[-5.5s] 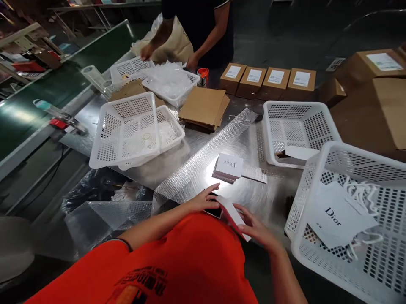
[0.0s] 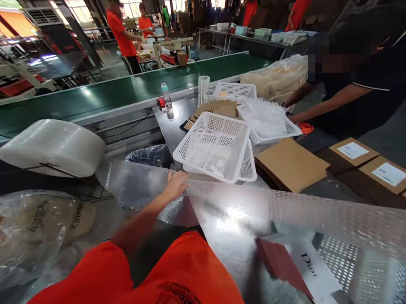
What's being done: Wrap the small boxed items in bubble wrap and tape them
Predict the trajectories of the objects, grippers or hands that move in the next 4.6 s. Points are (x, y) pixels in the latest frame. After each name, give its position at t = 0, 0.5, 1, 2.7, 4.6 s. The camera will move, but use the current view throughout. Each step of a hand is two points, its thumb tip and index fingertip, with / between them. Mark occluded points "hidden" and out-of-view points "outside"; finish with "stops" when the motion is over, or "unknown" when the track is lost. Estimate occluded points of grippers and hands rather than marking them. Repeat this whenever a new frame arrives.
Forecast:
long bubble wrap strip: (222, 203) (226, 215) hidden (199, 203) (198, 199)
left hand: (187, 184)/(190, 178) (214, 187)/(215, 190) unknown

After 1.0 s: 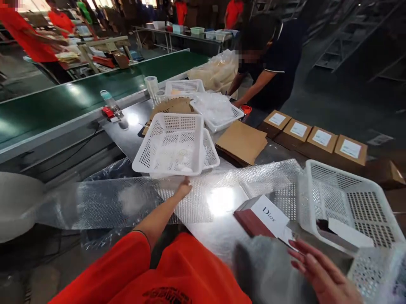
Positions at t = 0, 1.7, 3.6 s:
right hand: (302, 253)/(295, 243) (248, 276)/(254, 274) (257, 275)/(269, 286)

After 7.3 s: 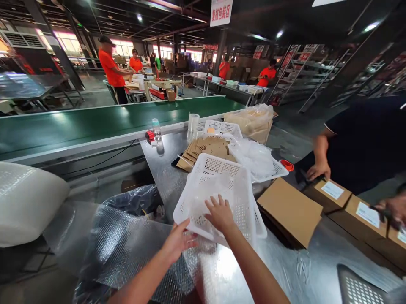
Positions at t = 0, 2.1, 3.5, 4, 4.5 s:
long bubble wrap strip: (136, 253) (166, 263) hidden hidden (182, 277)
cut piece of bubble wrap: (213, 193) (167, 181) stops
white perforated plastic basket: (216, 199) (164, 176) stops
small white scrap: hidden hidden (169, 182) (144, 213) hidden
left hand: (191, 220)/(188, 219) (168, 215)/(168, 215) (162, 183)/(163, 181) (145, 217)/(145, 213) (164, 233)/(164, 228)
right hand: (206, 216)/(204, 202) outside unknown

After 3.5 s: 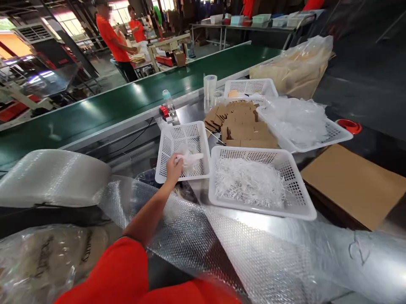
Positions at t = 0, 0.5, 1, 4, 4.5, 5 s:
black utility knife: hidden hidden hidden hidden (291, 278) (326, 301)
small white scrap: (189, 159) (170, 189) hidden hidden hidden hidden
left hand: (182, 161)/(183, 159) (171, 192)/(171, 188) (190, 206)/(190, 202) (237, 261)/(238, 236) (233, 252)/(238, 231) (247, 260)/(246, 224)

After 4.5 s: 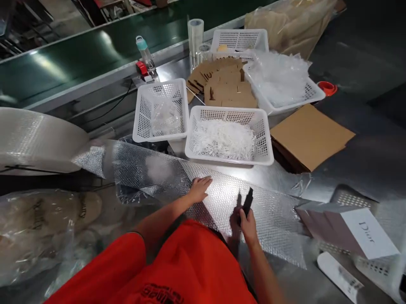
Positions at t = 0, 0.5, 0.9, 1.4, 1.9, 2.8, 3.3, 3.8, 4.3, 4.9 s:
black utility knife: (246, 206) (267, 217) (249, 204) (232, 198) (209, 186) (211, 185) (231, 194) (257, 208) (261, 209) (257, 208)
left hand: (206, 194)/(212, 180) (217, 199)/(220, 175) (211, 193)/(215, 175) (197, 182)/(203, 167) (197, 187)/(204, 169) (205, 193)/(212, 172) (203, 193)/(210, 172) (202, 192)/(209, 172) (209, 193)/(216, 174) (225, 210)/(232, 188)
right hand: (238, 206)/(239, 209) (258, 218)/(260, 222) (242, 205)/(243, 208) (230, 203)/(228, 204) (212, 189)/(215, 189) (211, 187)/(214, 187) (235, 198)/(238, 197) (263, 213)/(267, 214) stops

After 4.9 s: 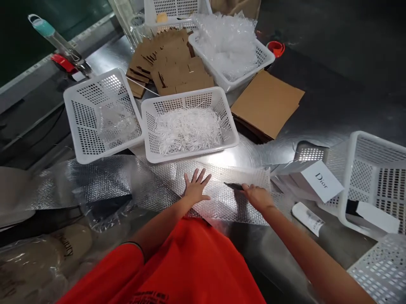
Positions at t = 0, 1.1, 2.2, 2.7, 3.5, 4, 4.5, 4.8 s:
black utility knife: (237, 187) (273, 193) (272, 198) (261, 200) (263, 198) (298, 207) (295, 249) (296, 260)
left hand: (210, 199)/(210, 175) (202, 198)/(204, 178) (215, 207)/(221, 184) (210, 213)/(220, 190) (212, 213)/(221, 191) (210, 213)/(221, 191) (211, 214)/(225, 185) (223, 200)/(225, 180)
right hand: (243, 191)/(247, 189) (277, 197)/(281, 194) (276, 203)/(281, 205) (266, 204)/(270, 205) (269, 202)/(272, 202) (301, 211)/(304, 213) (278, 248)/(287, 241) (236, 217)/(240, 204)

